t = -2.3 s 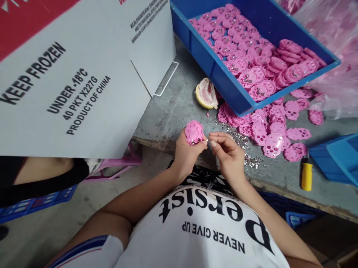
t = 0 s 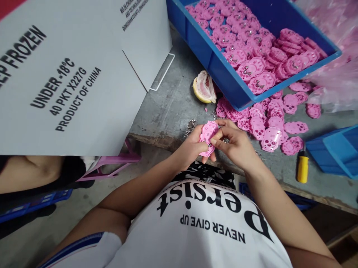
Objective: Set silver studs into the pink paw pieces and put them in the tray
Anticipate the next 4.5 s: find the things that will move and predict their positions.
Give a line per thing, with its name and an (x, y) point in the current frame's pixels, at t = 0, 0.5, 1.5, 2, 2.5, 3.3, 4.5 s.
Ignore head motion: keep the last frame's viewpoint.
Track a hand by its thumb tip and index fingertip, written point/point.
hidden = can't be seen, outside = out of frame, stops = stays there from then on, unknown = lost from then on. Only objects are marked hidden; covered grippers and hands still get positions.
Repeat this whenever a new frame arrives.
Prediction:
pink plastic paw piece: (209, 138) (208, 135) (279, 75) (240, 54) (238, 57) stops
pink plastic paw piece: (257, 127) (257, 127) (257, 127) (257, 127) (257, 127) (238, 144) (198, 143)
left hand: (213, 150)/(215, 131) (217, 141)/(214, 130) (205, 150)/(239, 141) unknown
right hand: (209, 138)/(214, 144) (225, 132)/(223, 131) (294, 70)/(300, 73) (245, 50)/(257, 40) (268, 107)/(271, 108) (250, 143)/(244, 146) (214, 144)/(216, 144)

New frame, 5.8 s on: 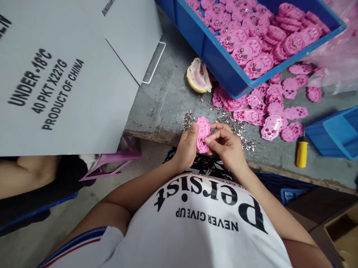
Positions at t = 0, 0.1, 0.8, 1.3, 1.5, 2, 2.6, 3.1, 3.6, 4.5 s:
pink plastic paw piece: (202, 135) (202, 135) (194, 132) (195, 132) (196, 132) (196, 132) (197, 133) (201, 126) (201, 132) (200, 131)
left hand: (196, 120)/(209, 126) (196, 118)/(210, 125) (185, 117)/(202, 122) (187, 116)/(202, 123) (188, 115)/(203, 123) (189, 116)/(202, 121) (191, 116)/(203, 121) (205, 129)/(205, 115) (212, 148)/(206, 122) (208, 140)/(203, 119)

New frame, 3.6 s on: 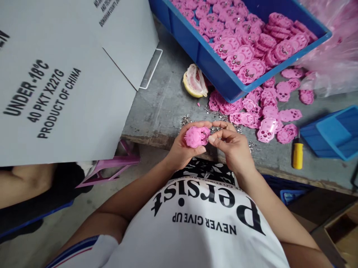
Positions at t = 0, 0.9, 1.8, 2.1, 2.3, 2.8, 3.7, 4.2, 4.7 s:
pink plastic paw piece: (197, 137) (196, 136) (176, 132) (178, 133) (180, 134) (191, 132) (196, 131) (191, 133) (177, 135)
left hand: (208, 152)/(202, 127) (204, 145)/(200, 123) (182, 136)/(182, 128) (185, 137)/(183, 127) (187, 135)/(185, 128) (192, 128)/(194, 118) (199, 130)/(195, 113) (194, 130)/(194, 122) (189, 139)/(182, 130)
right hand: (206, 137)/(209, 140) (208, 135)/(214, 136) (216, 132)/(214, 133) (207, 129)/(205, 133) (207, 128)/(206, 132) (203, 135)/(208, 138) (202, 135)/(207, 137) (227, 127)/(229, 129) (213, 131)/(211, 131)

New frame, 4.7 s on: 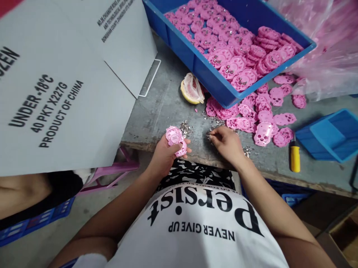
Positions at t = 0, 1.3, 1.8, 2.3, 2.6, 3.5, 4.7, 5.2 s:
pink plastic paw piece: (176, 141) (173, 133) (185, 134) (189, 134) (189, 134) (197, 142) (198, 142) (196, 132)
left hand: (186, 145)/(180, 136) (185, 139)/(179, 132) (199, 140)/(190, 134) (202, 142)/(193, 135) (201, 143)/(193, 135) (199, 154)/(201, 132) (203, 152)/(205, 132) (204, 136)/(202, 128)
right hand: (211, 137)/(209, 137) (195, 132)/(197, 135) (197, 138)/(196, 141) (201, 140)/(199, 144) (201, 140)/(199, 144) (202, 141)/(203, 146) (209, 134)/(209, 137) (220, 150)/(217, 155)

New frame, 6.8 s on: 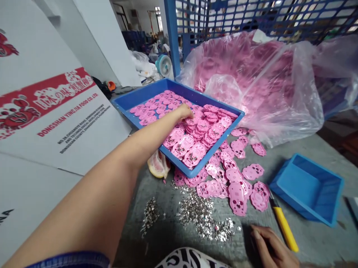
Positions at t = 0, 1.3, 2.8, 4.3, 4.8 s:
pink plastic paw piece: (253, 172) (251, 169) (163, 237) (171, 234) (169, 229)
left hand: (195, 118)/(193, 113) (154, 214)/(158, 197) (173, 251)/(171, 235) (177, 251)/(169, 232) (176, 248)/(171, 231)

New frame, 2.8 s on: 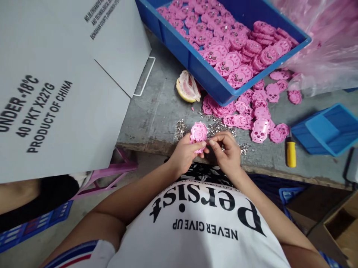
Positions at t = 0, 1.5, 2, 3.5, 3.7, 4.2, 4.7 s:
pink plastic paw piece: (199, 137) (203, 138) (200, 136) (198, 141) (174, 130) (157, 120) (196, 116)
left hand: (209, 143)/(204, 138) (206, 148)/(201, 137) (205, 147)/(202, 138) (200, 134)/(202, 136) (185, 134)/(179, 130) (167, 122)/(161, 120) (198, 123)/(198, 118)
right hand: (212, 140)/(212, 144) (209, 144)/(210, 150) (208, 144)/(209, 149) (203, 143)/(208, 143) (204, 139)/(205, 139) (194, 133)/(194, 137) (206, 138)/(205, 139)

